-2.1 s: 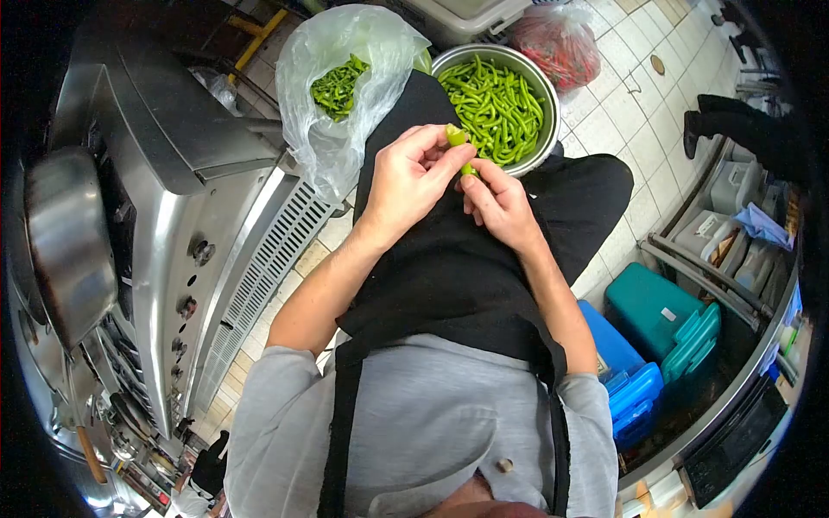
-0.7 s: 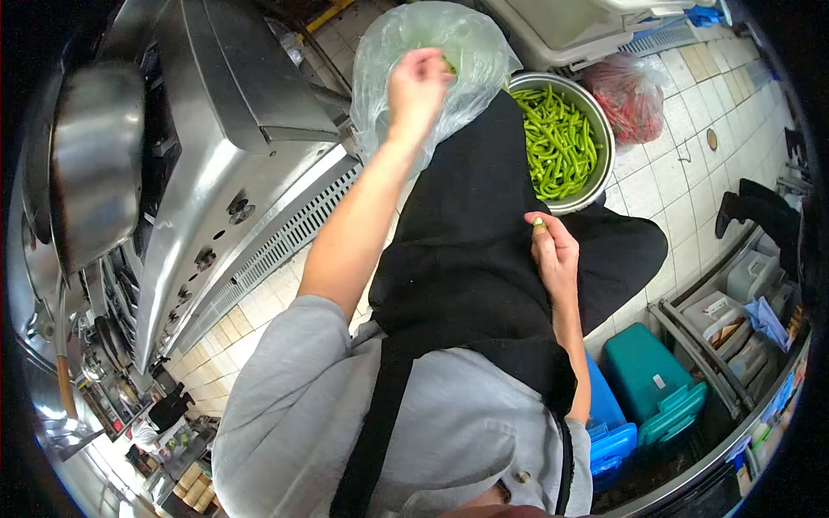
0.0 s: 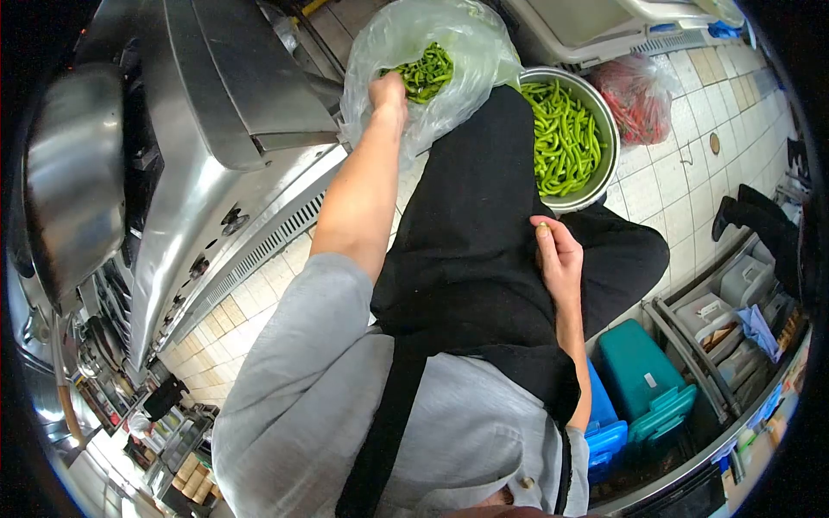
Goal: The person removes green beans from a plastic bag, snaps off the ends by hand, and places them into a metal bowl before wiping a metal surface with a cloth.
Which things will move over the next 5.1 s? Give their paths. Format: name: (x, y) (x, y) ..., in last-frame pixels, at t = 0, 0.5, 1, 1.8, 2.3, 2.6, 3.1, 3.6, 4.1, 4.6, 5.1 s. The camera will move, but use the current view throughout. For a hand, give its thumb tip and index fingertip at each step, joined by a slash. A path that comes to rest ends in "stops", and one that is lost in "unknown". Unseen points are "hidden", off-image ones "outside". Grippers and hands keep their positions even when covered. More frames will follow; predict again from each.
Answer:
pair of long green pods: hidden hidden (391, 88) (394, 98) (447, 191) (491, 219) (539, 241) (550, 244) (553, 252) (532, 261) (536, 265)
small green stem ends: (541, 227) (544, 225) hidden hidden (558, 238) (550, 238) hidden hidden hidden (555, 266) (559, 267)
left hand: (401, 71)/(400, 76) (393, 56)/(398, 60) (398, 80)/(394, 90) (403, 109)/(409, 105) (458, 231)/(455, 234) (485, 237)/(477, 240) (538, 252)/(527, 241) (550, 249)/(542, 264) (530, 256)/(559, 241) (517, 254)/(542, 242) (524, 259)/(548, 249)
right hand: (541, 227)/(532, 220) (541, 228)/(534, 222) (543, 226)/(535, 219) (551, 223)/(541, 216) (555, 240)/(544, 229) (543, 245)/(536, 230) (562, 246)/(551, 236) (585, 254)/(570, 253) (556, 262)/(550, 244) (564, 270)/(547, 254) (547, 272)/(536, 260)

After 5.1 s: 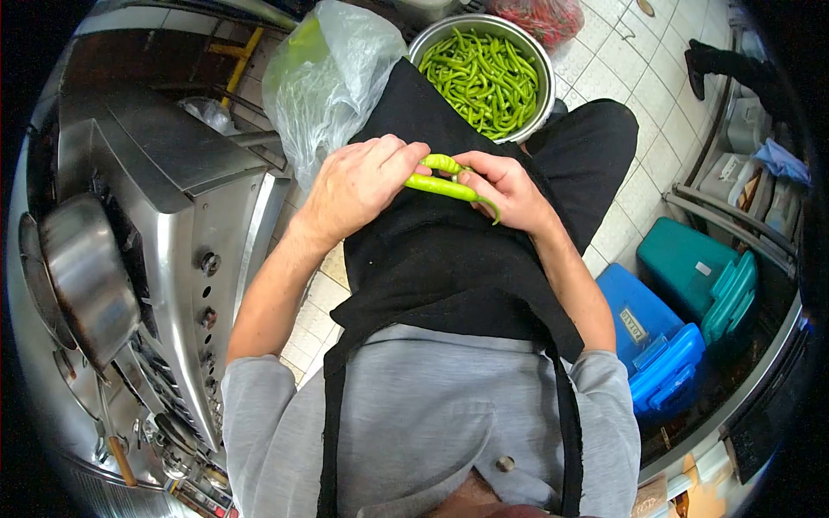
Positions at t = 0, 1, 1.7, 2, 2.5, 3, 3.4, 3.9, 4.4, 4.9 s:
clear plastic bag of green pods and trimmings: (329, 84) (329, 84) (329, 84) (329, 84) (329, 84) (287, 81) (296, 76) (329, 59) (360, 47) (377, 82)
pair of long green pods: (437, 176) (434, 159) (451, 163) (476, 71) hidden hidden hidden hidden hidden hidden
small green stem ends: (471, 168) (484, 165) (493, 174) (499, 173) (409, 124) (252, 78) hidden hidden hidden hidden
left hand: (413, 175)/(423, 151) (427, 172)/(412, 152) (441, 159)/(440, 155) (481, 82)/(472, 84) (290, 121)/(266, 98) (174, 70)/(175, 63) (140, 93)/(143, 83) (156, 67)/(167, 55) (187, 37)/(203, 26) (334, 162)/(287, 140)
right hand: (460, 179)/(448, 174) (488, 167)/(468, 161) (487, 183)/(475, 178) (488, 183)/(476, 181) (408, 133)/(396, 133) (252, 91)/(253, 95) (298, 42)/(298, 32) (394, 33)/(389, 22) (388, 11)/outside (523, 50)/(520, 28)

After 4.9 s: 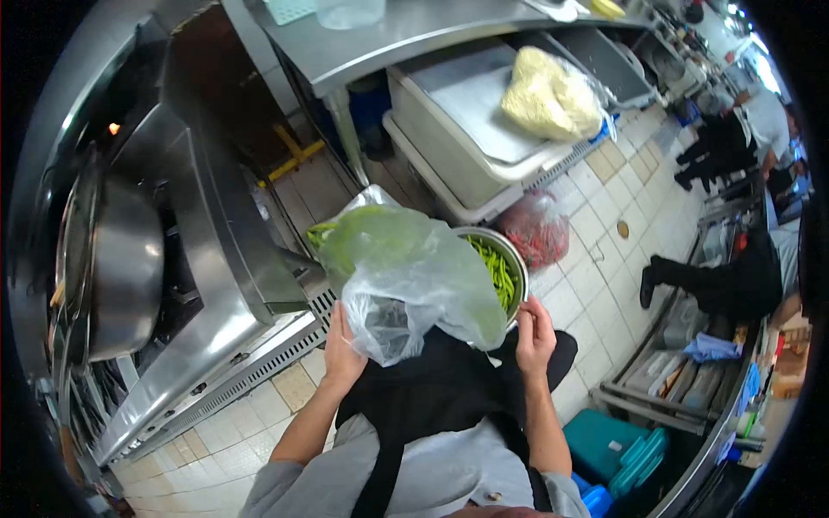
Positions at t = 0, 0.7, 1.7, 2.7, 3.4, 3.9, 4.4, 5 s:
clear plastic bag of green pods and trimmings: (408, 275) (403, 233) (559, 285) (569, 457) (556, 439) (549, 441) (564, 435) (582, 426)
left hand: (368, 332)/(342, 300) (403, 241)/(397, 236) (581, 318)/(584, 289) (463, 250)/(459, 240) (531, 121)/(507, 110) (525, 103)/(510, 97) (464, 119)/(463, 116) (373, 313)/(374, 318)
right hand: (524, 316)/(528, 301) (545, 367)/(545, 357) (540, 372)/(558, 351) (572, 454)/(570, 447) (549, 444)/(554, 440) (538, 447)/(534, 446) (525, 452)/(524, 447) (520, 448)/(521, 441)

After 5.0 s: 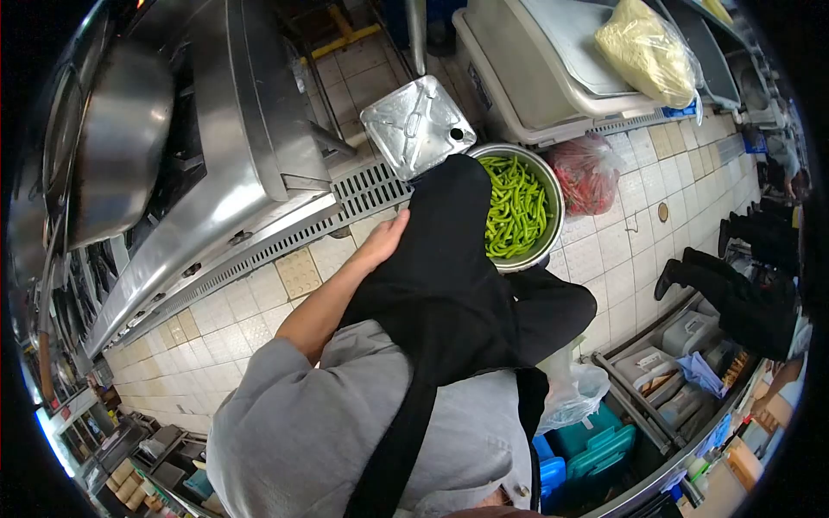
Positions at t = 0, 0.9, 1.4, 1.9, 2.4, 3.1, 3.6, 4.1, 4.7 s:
clear plastic bag of green pods and trimmings: (567, 391) (551, 394) (641, 380) (565, 201) (416, 93) (444, 111) (423, 103) (439, 96) (443, 131)
left hand: (402, 209)/(400, 214) (472, 185)/(467, 163) (537, 255)/(555, 188) (515, 129)/(495, 67) (396, 100)/(359, 78) (427, 118)/(415, 104) (406, 128)/(407, 121) (443, 103)/(430, 86) (493, 196)/(477, 186)
right hand: (506, 392)/(508, 386) (539, 392)/(550, 388) (624, 381)/(637, 367) (594, 260)/(609, 228) (586, 324)/(582, 318) (576, 341)/(571, 338) (578, 339)/(571, 336) (574, 346)/(568, 342) (565, 357)/(560, 352)

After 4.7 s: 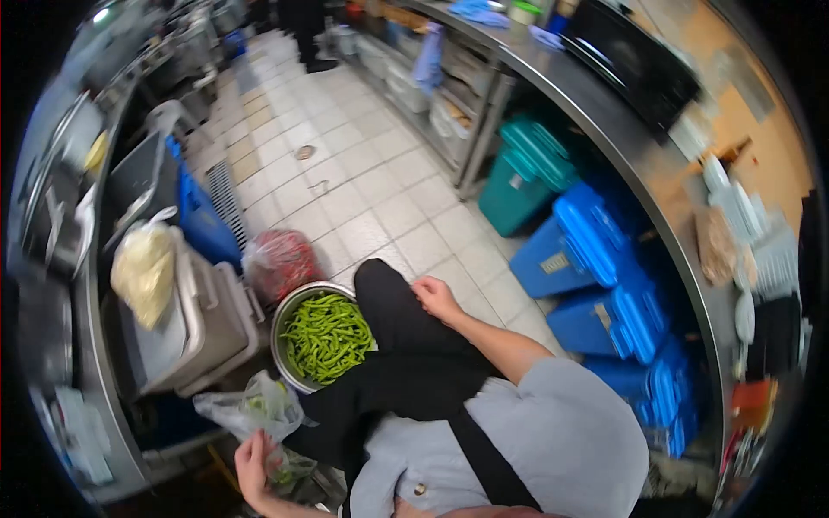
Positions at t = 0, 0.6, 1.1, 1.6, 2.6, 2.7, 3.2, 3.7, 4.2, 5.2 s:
left hand: (261, 433)/(267, 432) (310, 386)/(305, 380) (333, 382)/(325, 377) (334, 379)/(327, 375) stops
right hand: (411, 289)/(410, 292) (380, 307)/(379, 304) (380, 294)/(381, 293) (379, 294)/(381, 292) (379, 293)/(381, 292) (379, 293)/(380, 292) (378, 293)/(379, 292) (388, 291)/(391, 292) stops

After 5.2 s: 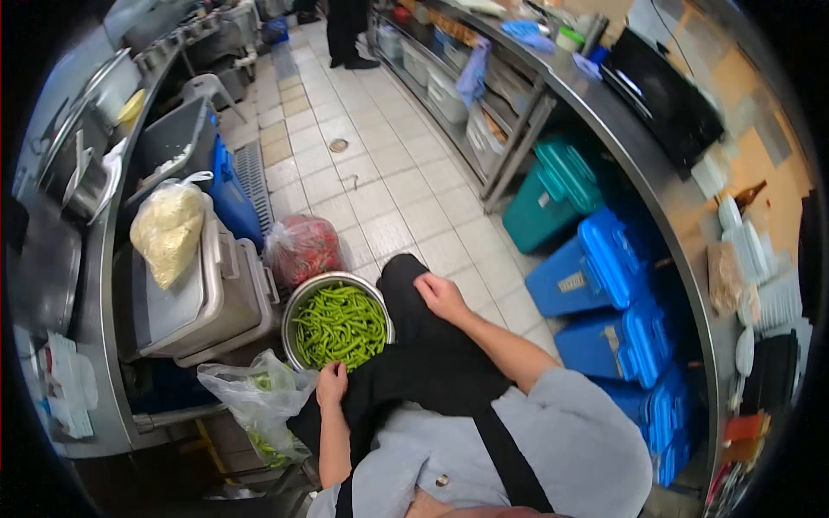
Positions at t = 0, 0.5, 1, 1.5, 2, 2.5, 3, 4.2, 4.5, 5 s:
right hand: (418, 283)/(418, 283) (418, 284)/(418, 283) (418, 284)/(418, 283) (425, 285)/(425, 286) (423, 284)/(424, 286) (423, 284)/(421, 283) (453, 296)/(449, 289) (698, 208)/(708, 197) (706, 201)/(715, 193) (708, 207)/(713, 206)

